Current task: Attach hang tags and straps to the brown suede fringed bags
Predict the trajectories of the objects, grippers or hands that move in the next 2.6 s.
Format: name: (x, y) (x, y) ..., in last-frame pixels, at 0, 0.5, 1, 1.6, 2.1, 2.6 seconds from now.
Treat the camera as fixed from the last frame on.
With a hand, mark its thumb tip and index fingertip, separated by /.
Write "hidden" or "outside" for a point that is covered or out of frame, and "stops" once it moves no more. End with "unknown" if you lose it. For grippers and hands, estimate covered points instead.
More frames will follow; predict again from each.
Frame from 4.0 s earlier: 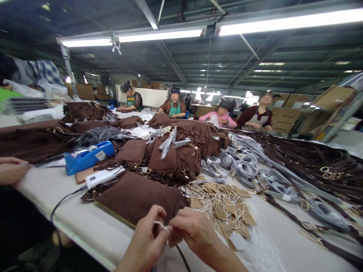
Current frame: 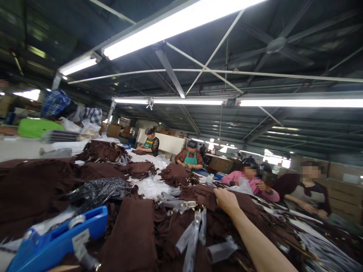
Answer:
right hand: (215, 196)/(215, 193) outside outside outside outside unknown

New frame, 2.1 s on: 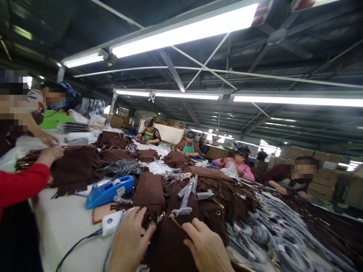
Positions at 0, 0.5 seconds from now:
brown suede fringed bag: (169, 248) outside
left hand: (153, 223)/(147, 202) outside
right hand: (192, 239)/(183, 234) outside/(172, 259)

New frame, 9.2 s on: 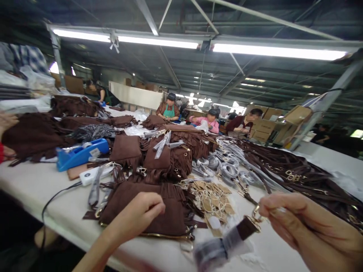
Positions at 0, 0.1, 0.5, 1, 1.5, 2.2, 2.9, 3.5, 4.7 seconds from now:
brown suede fringed bag: (152, 210) (152, 210) (148, 204) (148, 201) (150, 204) (164, 204) (164, 201) (164, 203) (168, 208)
coiled plastic-wrapped shoulder strap with gold clasps: (221, 246) (234, 258) (219, 260) (207, 262) (198, 263) (196, 260) (198, 256) (198, 258) (151, 237)
left hand: (166, 207)/(165, 220) (156, 220)/(157, 229) (161, 208)/(158, 213) (163, 196)/(165, 201) unknown
right hand: (265, 210)/(261, 204) (264, 216)/(260, 211) (187, 242)/(188, 256) (188, 239)/(181, 243) (185, 228)/(186, 238) (185, 220)/(188, 232) (187, 220)/(189, 231) (186, 221)/(187, 230) (153, 207)/(149, 212)

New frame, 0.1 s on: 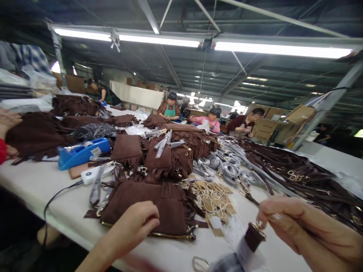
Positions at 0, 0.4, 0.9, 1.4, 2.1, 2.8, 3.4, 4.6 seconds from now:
brown suede fringed bag: (152, 207) (149, 203) (149, 200) (151, 203) (164, 203) (165, 200) (165, 202) (169, 207)
coiled plastic-wrapped shoulder strap with gold clasps: (235, 258) (220, 260) (208, 262) (199, 263) (197, 259) (199, 256) (199, 258) (151, 236)
left hand: (157, 219)/(158, 228) (161, 207)/(158, 212) (163, 195)/(166, 200) unknown
right hand: (267, 216)/(262, 211) (188, 242)/(189, 255) (188, 238)/(182, 242) (186, 228)/(187, 237) (186, 220)/(189, 231) (188, 219)/(190, 230) (187, 220)/(187, 230) (154, 206)/(149, 211)

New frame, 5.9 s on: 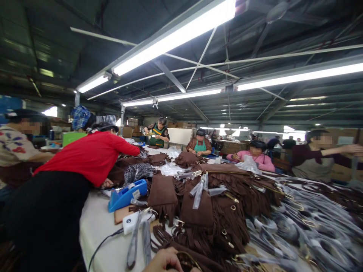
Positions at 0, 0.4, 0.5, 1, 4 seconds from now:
brown suede fringed bag: (193, 261) outside outside outside outside

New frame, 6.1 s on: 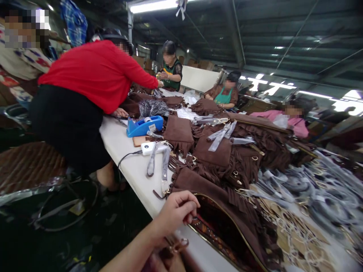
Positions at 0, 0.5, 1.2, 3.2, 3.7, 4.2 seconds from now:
brown suede fringed bag: (221, 215) (229, 215) (218, 208) (226, 211) (222, 208) (218, 205)
coiled plastic-wrapped shoulder strap with gold clasps: (173, 253) (184, 240) (198, 222) hidden hidden (214, 236)
left hand: (198, 203)/(198, 208) (199, 214)/(208, 214) (195, 216)/(197, 216) (204, 183)/(190, 189) unknown

